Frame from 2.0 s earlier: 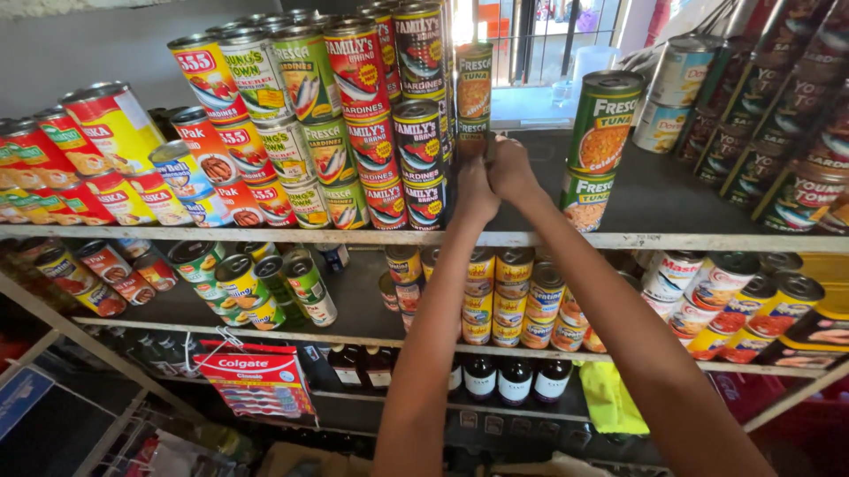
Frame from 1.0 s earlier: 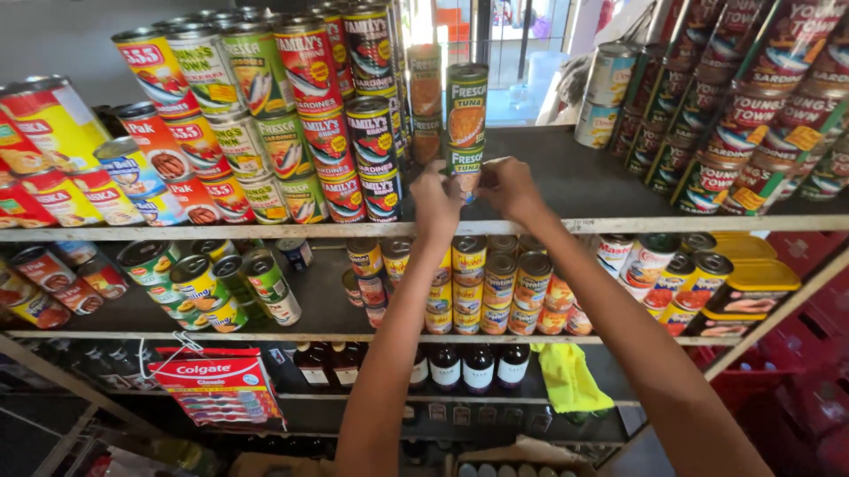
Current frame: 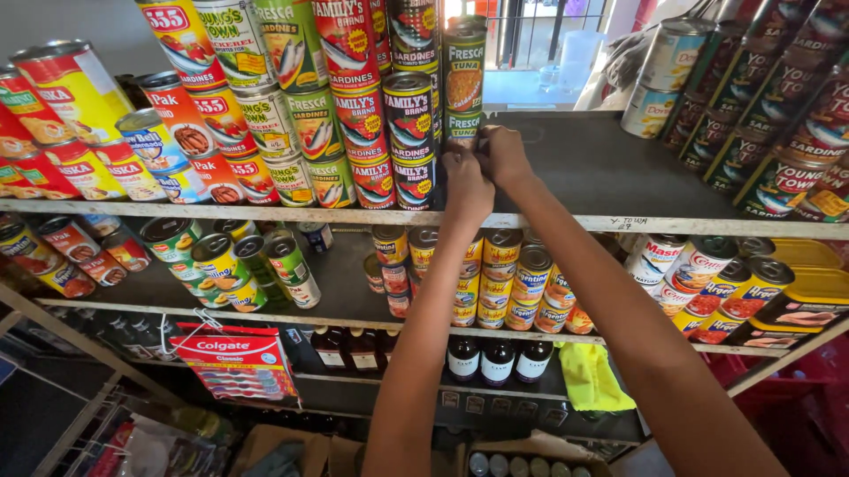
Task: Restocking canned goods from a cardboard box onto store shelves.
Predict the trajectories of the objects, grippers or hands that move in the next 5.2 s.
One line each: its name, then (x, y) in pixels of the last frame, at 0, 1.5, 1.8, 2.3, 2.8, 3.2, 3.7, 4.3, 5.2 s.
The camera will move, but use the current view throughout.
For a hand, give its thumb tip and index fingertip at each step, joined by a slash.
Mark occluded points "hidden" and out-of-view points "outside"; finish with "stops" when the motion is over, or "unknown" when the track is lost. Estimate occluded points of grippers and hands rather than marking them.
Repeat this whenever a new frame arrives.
green Fresca tuna can: hidden outside outside outside outside outside outside (540, 476) outside
left hand: (477, 174)/(465, 144) (497, 435)/(499, 433) outside outside outside outside outside outside/(498, 465) outside/(541, 452)
right hand: (475, 150)/(481, 143) (593, 440)/(593, 433) outside outside outside outside outside outside outside/(536, 463)

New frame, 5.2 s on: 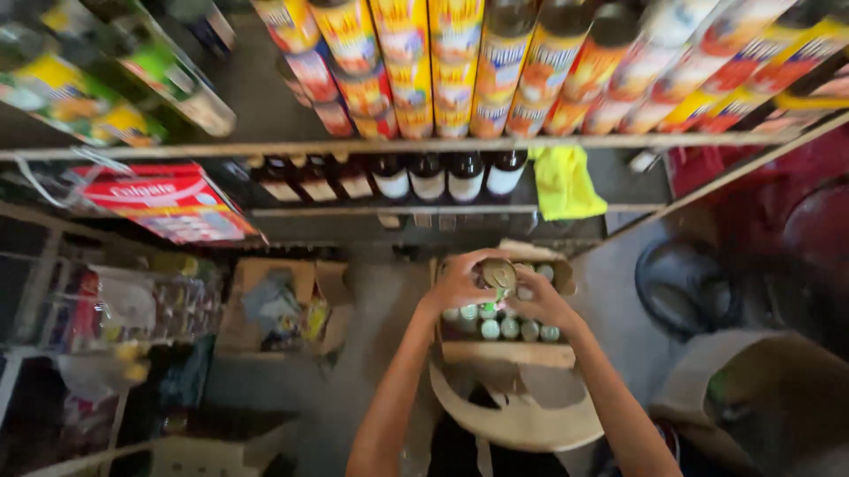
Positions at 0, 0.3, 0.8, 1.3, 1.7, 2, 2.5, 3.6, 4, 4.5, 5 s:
green Fresca tuna can: (496, 281) (536, 186) outside outside outside outside outside hidden hidden hidden hidden
left hand: (498, 294)/(505, 257) (506, 200)/(497, 152) outside outside outside outside outside (479, 252)/(482, 248) (494, 329)/(494, 324) (505, 340)/(506, 313) (504, 341)/(503, 331)
right hand: (502, 303)/(500, 269) (513, 216)/(527, 161) outside outside outside outside outside (519, 247)/(518, 240) (531, 341)/(536, 337) (519, 350)/(531, 314) (524, 326)/(518, 309)

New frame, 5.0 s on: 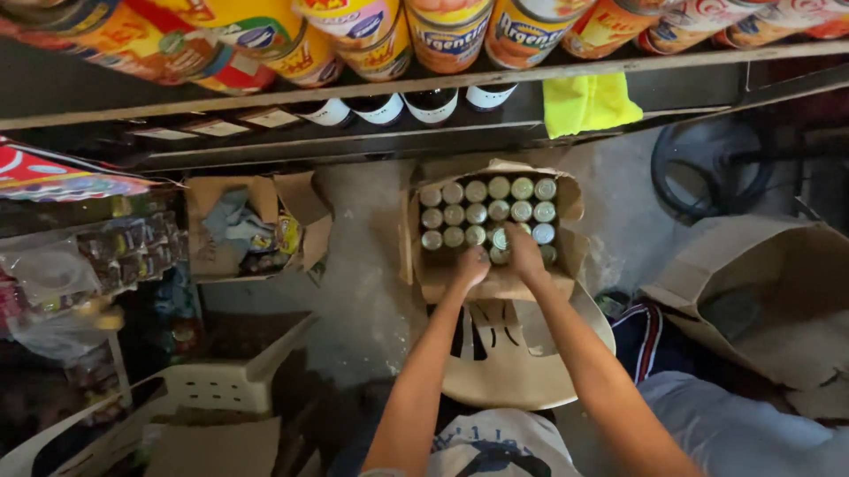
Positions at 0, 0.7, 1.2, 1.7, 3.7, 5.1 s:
green Fresca tuna can: (501, 240) (519, 257) (596, 354) hidden hidden hidden
left hand: (488, 258)/(486, 247) (515, 248)/(506, 204) (515, 217)/(479, 159) unknown
right hand: (508, 242)/(502, 224) (526, 241)/(523, 212) (525, 211)/(534, 142) unknown

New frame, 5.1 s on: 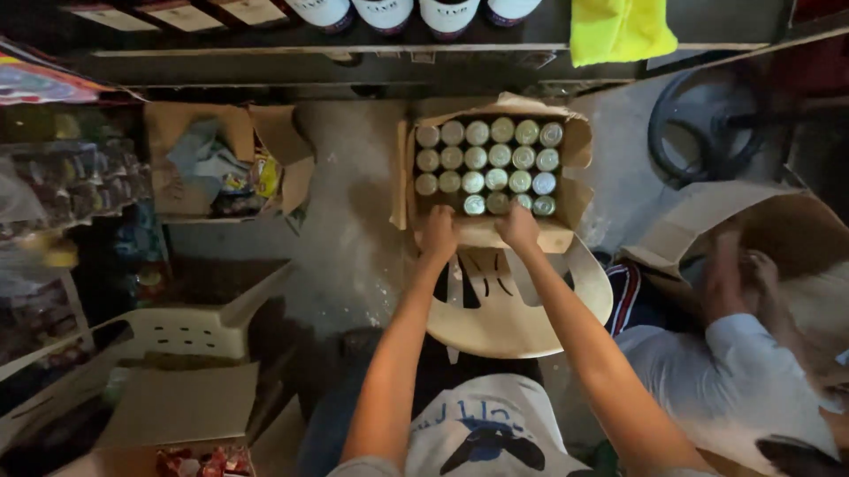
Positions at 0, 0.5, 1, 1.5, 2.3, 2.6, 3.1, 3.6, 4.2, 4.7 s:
green Fresca tuna can: (474, 205) (469, 206) (470, 197) (458, 208) (517, 158) outside hidden hidden hidden hidden
green Fresca tuna can: (497, 204) (492, 205) (499, 210) (500, 212) (589, 167) (750, 65) hidden hidden hidden hidden
left hand: (454, 220)/(452, 210) (461, 212)/(460, 200) (473, 204)/(469, 194) (470, 221)/(446, 183) (563, 227)/(535, 130) unknown
right hand: (498, 218)/(507, 210) (483, 219)/(508, 192) (489, 209)/(498, 210) (500, 231)/(519, 204) (632, 196)/(652, 143) outside unknown

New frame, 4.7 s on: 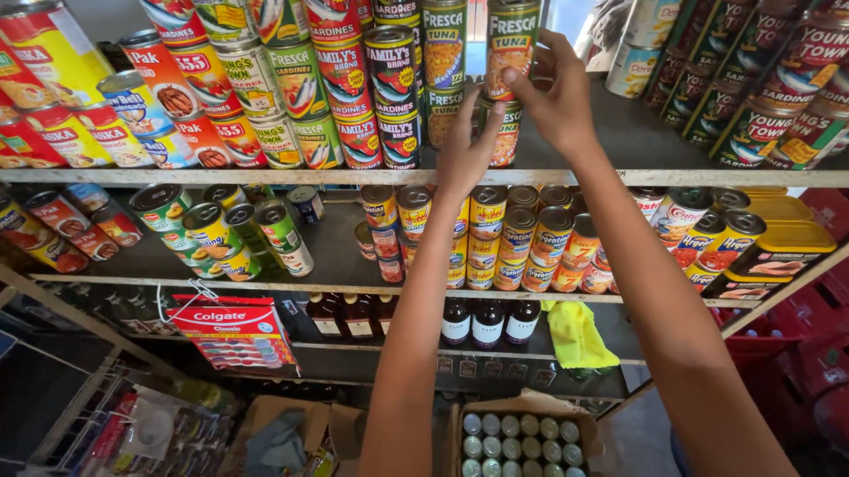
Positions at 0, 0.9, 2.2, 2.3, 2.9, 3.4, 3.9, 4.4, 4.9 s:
green Fresca tuna can: (499, 134) (487, 129) (460, 133) (459, 131) (453, 133) (463, 131) (472, 132) hidden hidden
green Fresca tuna can: (511, 50) (487, 69) (458, 76) (456, 74) (450, 71) (461, 63) (469, 69) hidden hidden
left hand: (500, 107)/(482, 85) (473, 148)/(467, 134) (471, 149)/(449, 145) (472, 149)/(449, 144) (471, 149)/(444, 147) (477, 150)/(451, 148) (477, 151)/(464, 153) (553, 284)/(551, 278) (526, 450)/(525, 450)
right hand: (507, 71)/(531, 31) (494, 138)/(493, 120) (474, 131)/(466, 108) (474, 126)/(466, 110) (467, 109)/(462, 85) (475, 89)/(475, 79) (487, 117)/(476, 102) (573, 292)/(561, 282) (579, 464)/(582, 469)

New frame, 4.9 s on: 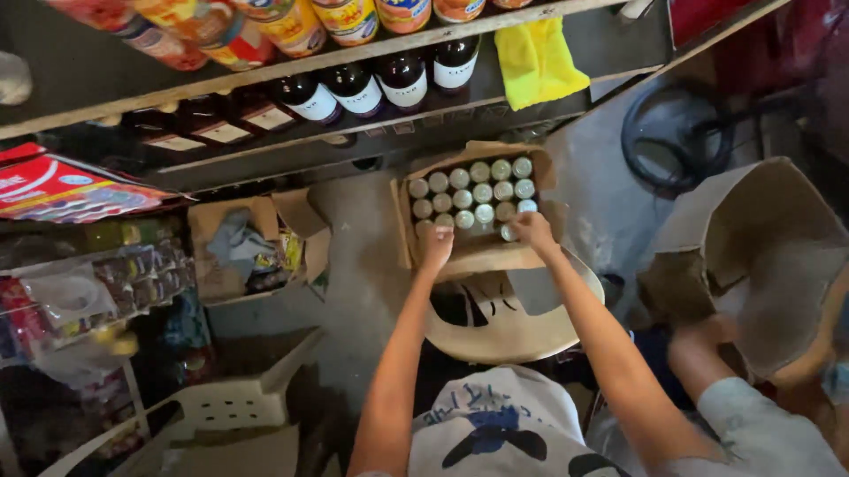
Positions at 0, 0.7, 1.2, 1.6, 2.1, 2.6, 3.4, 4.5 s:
green Fresca tuna can: (509, 232) hidden hidden hidden (463, 207) (460, 201) (445, 225) hidden
green Fresca tuna can: hidden hidden hidden hidden (519, 205) (497, 176) (442, 239) hidden
left hand: (457, 226)/(456, 225) (495, 224)/(496, 223) (505, 219)/(509, 203) (497, 220)/(499, 213) (477, 212)/(462, 186) (475, 219)/(454, 178) (463, 258)/(433, 182) unknown
right hand: (510, 222)/(513, 224) (520, 219)/(521, 223) (513, 212)/(515, 214) (518, 213)/(520, 215) (519, 215)/(532, 196) (514, 182)/(527, 159) (431, 228)/(473, 153) unknown

